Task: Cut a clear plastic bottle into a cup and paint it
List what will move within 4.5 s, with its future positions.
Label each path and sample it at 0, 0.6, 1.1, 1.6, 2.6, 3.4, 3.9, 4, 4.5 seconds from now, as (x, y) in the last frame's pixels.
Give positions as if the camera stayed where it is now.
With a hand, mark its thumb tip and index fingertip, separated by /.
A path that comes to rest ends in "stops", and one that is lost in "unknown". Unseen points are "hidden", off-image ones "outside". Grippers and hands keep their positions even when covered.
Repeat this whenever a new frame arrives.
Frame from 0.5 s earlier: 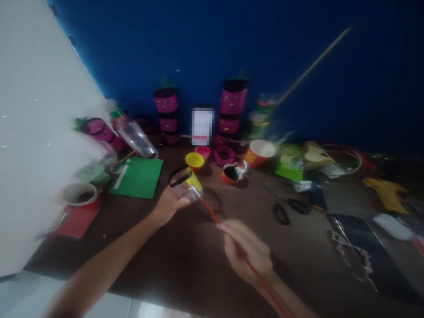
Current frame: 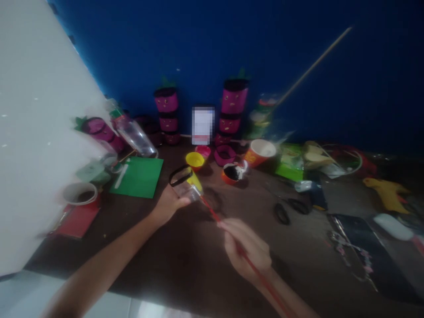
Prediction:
clear plastic bottle cup with black rim and yellow paint: (186, 184) (181, 179) (179, 179) (185, 181) (187, 182) (183, 179) (187, 182) (186, 182) (183, 179)
red-handled paintbrush: (242, 250) (242, 248) (248, 247) (239, 253) (233, 252) (233, 250) (240, 251) stops
left hand: (191, 200)/(189, 181) (188, 192)/(188, 180) (182, 184)/(180, 179) (188, 191)/(187, 178) (188, 197)/(186, 180) (186, 189)/(181, 182) (189, 194)/(185, 182) (189, 195)/(185, 182) (185, 189)/(181, 182)
right hand: (230, 232)/(221, 227) (229, 230)/(220, 227) (238, 233)/(230, 224) (229, 236)/(220, 231) (224, 236)/(213, 228) (223, 234)/(213, 226) (227, 233)/(218, 227) (227, 232)/(218, 226) (227, 236)/(218, 230)

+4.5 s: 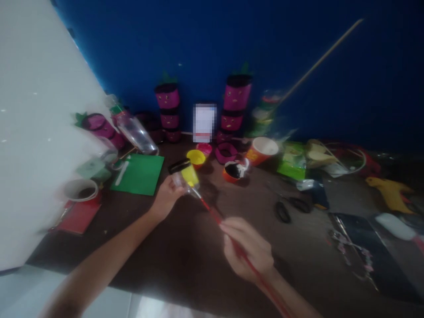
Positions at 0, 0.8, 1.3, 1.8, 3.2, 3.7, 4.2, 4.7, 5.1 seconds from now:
left hand: (186, 187)/(182, 179) (189, 188)/(184, 180) (189, 189)/(183, 180) (189, 189)/(183, 179) (191, 194)/(184, 180) stops
right hand: (228, 234)/(220, 228) (231, 236)/(223, 230) (231, 234)/(223, 228) (230, 236)/(223, 231) (233, 232)/(226, 227) (232, 231)/(225, 225) (236, 235)/(229, 230) (234, 232)/(226, 227) (236, 237)/(229, 232)

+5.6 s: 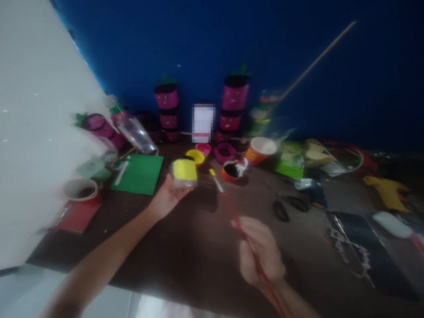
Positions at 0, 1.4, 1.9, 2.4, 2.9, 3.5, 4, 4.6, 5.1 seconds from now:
clear plastic bottle cup with black rim and yellow paint: (184, 172) (185, 182) (184, 182) (186, 183) (183, 180) stops
red-handled paintbrush: (250, 246) (247, 251) (249, 250) (247, 251) stops
right hand: (242, 240)/(240, 227) (233, 233)/(226, 230) (234, 230)/(226, 225) (234, 234)/(226, 229) (234, 238)/(226, 235) stops

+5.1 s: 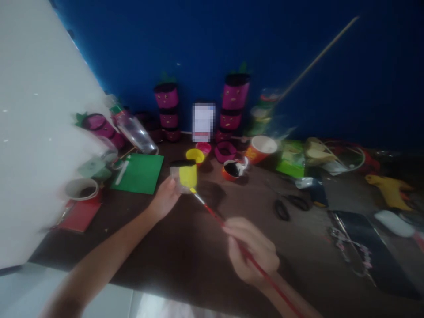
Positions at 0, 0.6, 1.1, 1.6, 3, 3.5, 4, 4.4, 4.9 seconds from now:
red-handled paintbrush: (246, 252) (263, 234) (265, 234) (259, 244) (260, 243) (237, 251) (238, 251) (238, 250) (243, 251)
left hand: (174, 178)/(185, 172) (181, 184)/(186, 177) (174, 177)/(185, 175) (176, 180)/(186, 174) (176, 180)/(186, 176) unknown
right hand: (232, 236)/(225, 231) (238, 216)/(232, 217) (249, 215)/(240, 211) (242, 225)/(230, 223) (237, 221)/(229, 222) (226, 234)/(218, 228) (227, 234)/(218, 228) (226, 234)/(217, 227) (233, 236)/(224, 230)

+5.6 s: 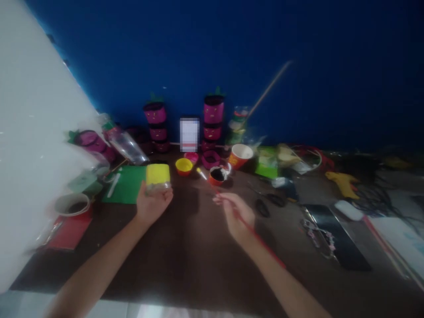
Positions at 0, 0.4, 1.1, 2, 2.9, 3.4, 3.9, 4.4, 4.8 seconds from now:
clear plastic bottle cup with black rim and yellow paint: (158, 178) (162, 176) (166, 178) (177, 185) (182, 188) (181, 188) (178, 187) (173, 183) (174, 184)
red-handled paintbrush: (241, 219) (229, 176) (211, 166) (248, 184) (237, 241) (237, 242) (235, 242) (235, 242) (241, 238)
left hand: (145, 179)/(163, 178) (147, 179)/(164, 177) (155, 180)/(162, 175) (172, 189)/(174, 181) (183, 201)/(173, 194) (183, 201)/(172, 195) (179, 198)/(168, 192) (174, 192)/(165, 189) (177, 193)/(172, 189)
right hand: (226, 200)/(219, 198) (209, 169)/(206, 169) (197, 166)/(194, 167) (232, 177)/(228, 176) (219, 222)/(212, 219) (216, 221)/(209, 218) (215, 222)/(208, 219) (220, 225)/(214, 222) (228, 224)/(217, 220)

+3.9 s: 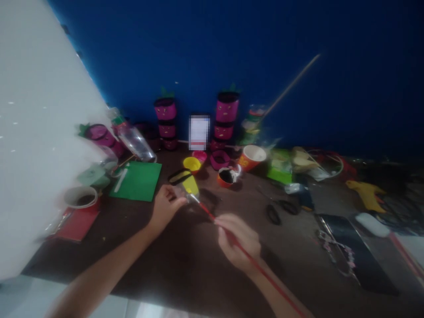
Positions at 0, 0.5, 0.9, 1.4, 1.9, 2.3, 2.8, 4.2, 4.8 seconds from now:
left hand: (186, 199)/(174, 192) (180, 192)/(171, 188) (183, 194)/(178, 189) (188, 202)/(184, 192) (188, 201)/(185, 192) (184, 199)/(180, 193) (188, 204)/(183, 194) (184, 198)/(176, 192) (177, 189)/(176, 184)
right hand: (223, 228)/(216, 224) (229, 232)/(223, 229) (237, 231)/(226, 227) (225, 237)/(217, 232) (225, 234)/(215, 230) (236, 232)/(228, 229) (227, 233)/(219, 231) (224, 233)/(217, 229) (233, 225)/(228, 223)

